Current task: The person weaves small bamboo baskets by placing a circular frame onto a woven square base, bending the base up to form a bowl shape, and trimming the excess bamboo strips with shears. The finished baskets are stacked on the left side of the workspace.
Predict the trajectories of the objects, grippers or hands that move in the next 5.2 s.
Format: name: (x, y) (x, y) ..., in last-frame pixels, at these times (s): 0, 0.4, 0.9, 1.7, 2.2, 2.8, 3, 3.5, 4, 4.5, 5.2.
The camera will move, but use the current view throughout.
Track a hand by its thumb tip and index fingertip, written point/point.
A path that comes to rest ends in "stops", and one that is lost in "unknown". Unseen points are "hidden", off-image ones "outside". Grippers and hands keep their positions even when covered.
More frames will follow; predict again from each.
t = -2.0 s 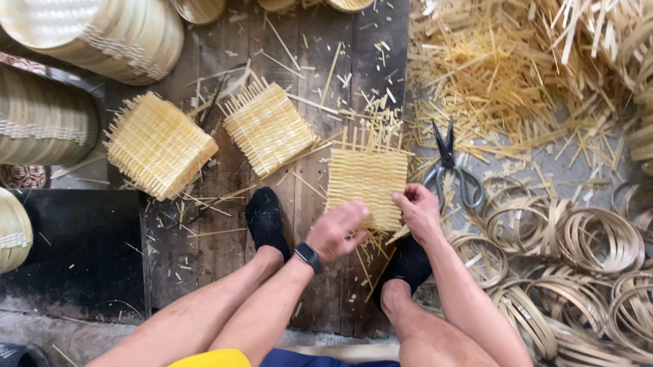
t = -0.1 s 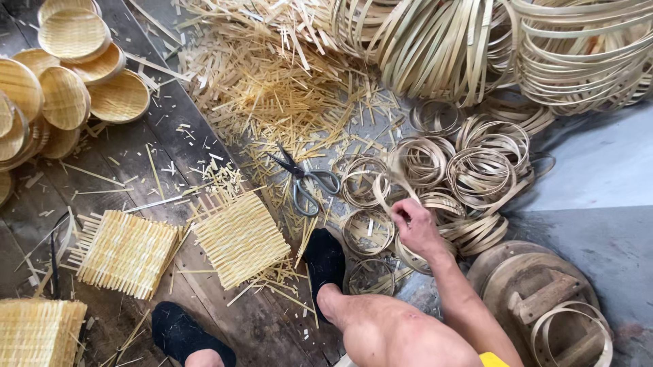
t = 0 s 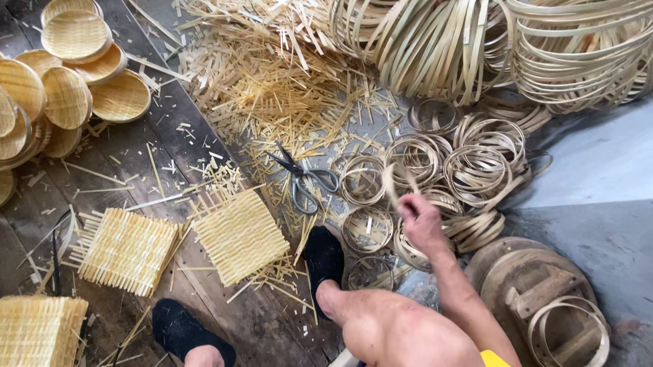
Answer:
bamboo ring frame: (401, 187) (409, 187) (380, 184) (305, 229) (293, 270) (254, 256) (248, 260) (244, 242) (244, 237) stops
right hand: (401, 208)/(401, 204) (397, 202)/(393, 194) (384, 221)/(373, 219) (314, 210)/(312, 195) (267, 247)/(252, 243) (255, 209)/(268, 227) (240, 216)/(269, 230) (264, 220)/(266, 214) (264, 220)/(266, 214) (265, 218)/(268, 213) (259, 218)/(265, 215)

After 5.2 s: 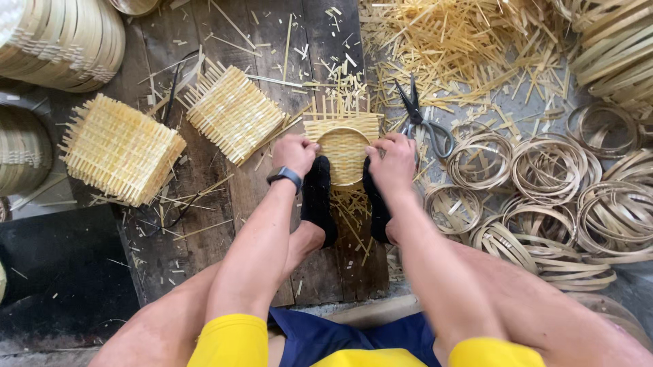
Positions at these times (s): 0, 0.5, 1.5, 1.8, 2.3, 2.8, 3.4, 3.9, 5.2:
woven bamboo mat: (342, 149) (352, 152) (355, 150) (348, 161) (356, 137) (352, 146) (359, 141) stops
bamboo ring frame: (343, 156) (351, 155) (351, 150) (343, 161) (348, 146) (346, 152) (356, 148) stops
metal shears: (416, 119) (416, 119) (416, 119) (416, 119) (420, 133) (405, 168) (404, 158) (405, 152) (401, 151)
round wooden mold with knob: hidden hidden (360, 160) (342, 162) (347, 149) (345, 153) (356, 149) stops
left hand: (317, 142)/(314, 142) (351, 125)/(350, 124) (346, 141)/(346, 130) (330, 185)/(335, 184) (360, 169)/(355, 142) (357, 173)/(347, 149) (372, 162)/(340, 135) (365, 163)/(351, 131) (372, 166)/(368, 140)
right hand: (371, 146)/(377, 146) (341, 176)/(341, 183) (458, 119)/(469, 119) (428, 160)/(440, 146) (408, 156)/(411, 151) (383, 177)/(388, 185) (406, 174)/(427, 161) (418, 164)/(432, 154) (411, 164)/(430, 154)

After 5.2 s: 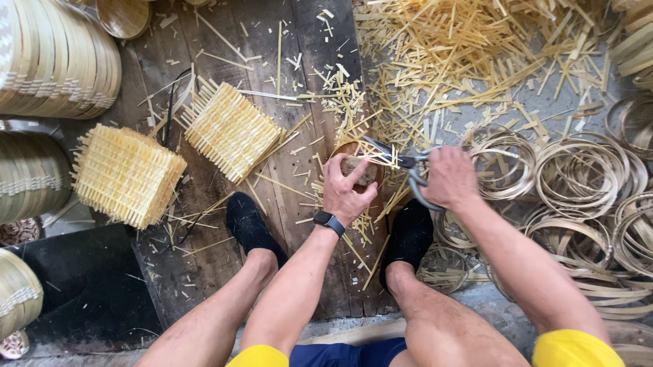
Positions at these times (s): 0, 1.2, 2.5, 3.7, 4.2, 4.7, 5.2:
woven bamboo mat: (357, 165) (354, 165) (353, 169) (356, 170) (356, 170) (358, 172) (364, 185)
bamboo ring frame: (356, 167) (353, 166) (353, 170) (356, 170) (356, 170) (358, 172) (364, 185)
metal shears: (406, 162) (402, 158) (403, 158) (409, 158) (411, 158) (413, 122) (413, 122)
round wooden mold with knob: (356, 169) (356, 170) (354, 171) (356, 172) (356, 171) (357, 175) (364, 193)
left hand: (371, 183)/(366, 157) (358, 184)/(359, 151) (363, 191)/(369, 173) (368, 189)/(372, 171) (370, 187)/(373, 169) (338, 156)/(334, 152) (347, 165)/(347, 161)
right hand: (417, 176)/(439, 164) (416, 172)/(436, 162) (414, 173)/(436, 160) (419, 170)/(439, 164) (432, 164)/(443, 161) (409, 154)/(422, 136) (378, 171)/(380, 168)

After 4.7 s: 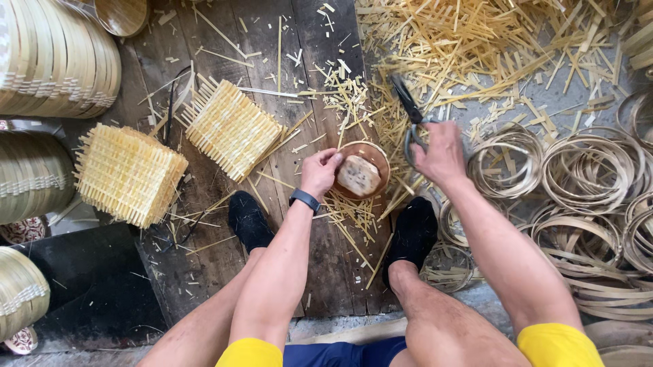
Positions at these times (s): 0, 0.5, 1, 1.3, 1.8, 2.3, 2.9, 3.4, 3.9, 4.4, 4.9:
woven bamboo mat: (360, 170) (366, 184) (357, 183) (354, 182) (362, 167) (200, 12) hidden hidden hidden hidden hidden
bamboo ring frame: (360, 170) (366, 184) (357, 183) (354, 182) (362, 167) (200, 12) hidden hidden hidden hidden hidden
round wooden mold with knob: (359, 173) (366, 191) (356, 183) (353, 181) (372, 182) (387, 187) (351, 175) (347, 171) hidden hidden hidden
woven bamboo mat: (233, 129) (233, 129) (233, 129) (233, 129) (233, 129) (233, 129) (233, 129) (202, 114) (344, 171) stops
left hand: (340, 154)/(336, 150) (349, 163)/(349, 159) (336, 194)/(343, 191) (333, 190)/(337, 183) (350, 164)/(351, 154) (230, 105)/(249, 102) (325, 162)/(318, 152) (223, 142)/(217, 133) (339, 211)/(332, 194) (318, 180)/(312, 171) (293, 159)/(265, 147)
right hand: (413, 151)/(426, 132) (381, 169)/(383, 165) (379, 181)/(381, 182) (379, 185)/(383, 182) (364, 189)/(374, 183) (394, 190)/(388, 183) (372, 173)/(368, 167) (374, 173)/(373, 167) (375, 172)/(378, 167) (388, 168)/(392, 160) (514, 162)/(521, 156)

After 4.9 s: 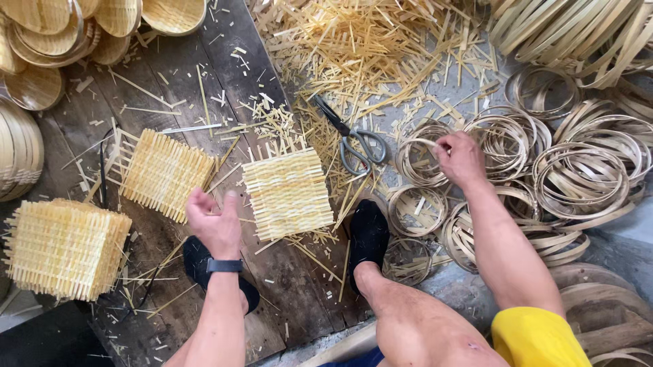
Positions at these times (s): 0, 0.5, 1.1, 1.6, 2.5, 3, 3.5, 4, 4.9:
bamboo ring frame: (426, 158) (411, 188) (331, 290) (313, 279) (254, 215) (274, 234) (281, 209) (290, 195) (292, 196)
left hand: (234, 192)/(204, 186) (378, 205)/(383, 192) (262, 200)/(298, 240) (246, 203)/(271, 242) (190, 203)/(218, 206) (227, 198)/(229, 218) (240, 196)/(241, 192) (265, 199)/(258, 195) (265, 195)/(261, 197)
right hand: (434, 151)/(439, 144) (383, 223)/(396, 207) (304, 257)/(304, 240) (284, 251)/(280, 243) (288, 178)/(272, 191) (277, 186)/(298, 211) (302, 185)/(305, 182) (316, 185)/(320, 177) (315, 182)/(319, 175)

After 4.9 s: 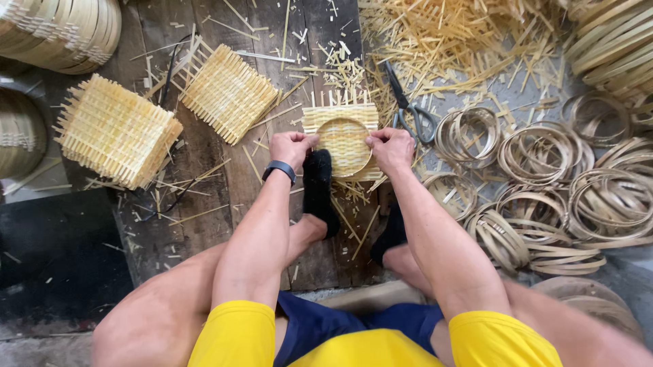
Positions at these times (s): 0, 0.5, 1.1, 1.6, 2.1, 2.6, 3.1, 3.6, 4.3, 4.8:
metal shears: (403, 104) (403, 104) (403, 104) (403, 104) (403, 104) (405, 107) (407, 125) (396, 171) (397, 146) (402, 139)
woven bamboo mat: (343, 142) (343, 142) (351, 146) (349, 144) (343, 146) (340, 150) (348, 126) (343, 136) (353, 127) (352, 127)
bamboo ring frame: (342, 147) (342, 145) (349, 146) (346, 146) (343, 146) (340, 150) (347, 127) (342, 136) (354, 128) (352, 128)
round wooden mold with knob: hidden hidden hidden hidden hidden (339, 150) (350, 130) (344, 137) (355, 130) (354, 130)
left hand: (316, 139)/(310, 141) (317, 133)/(311, 136) (345, 114)/(344, 116) (347, 112)/(342, 119) (347, 118)/(343, 112) (337, 181)/(339, 174) (361, 147)/(346, 108) (358, 155)/(334, 120) (370, 146)/(355, 110) (353, 151)/(364, 118)
right hand: (369, 139)/(374, 134) (368, 135)/(373, 132) (338, 171)/(337, 183) (365, 124)/(370, 131) (388, 103)/(398, 115) (413, 143)/(420, 132) (404, 153)/(407, 145) (385, 156)/(387, 171) (409, 155)/(424, 147) (413, 141)/(428, 139)

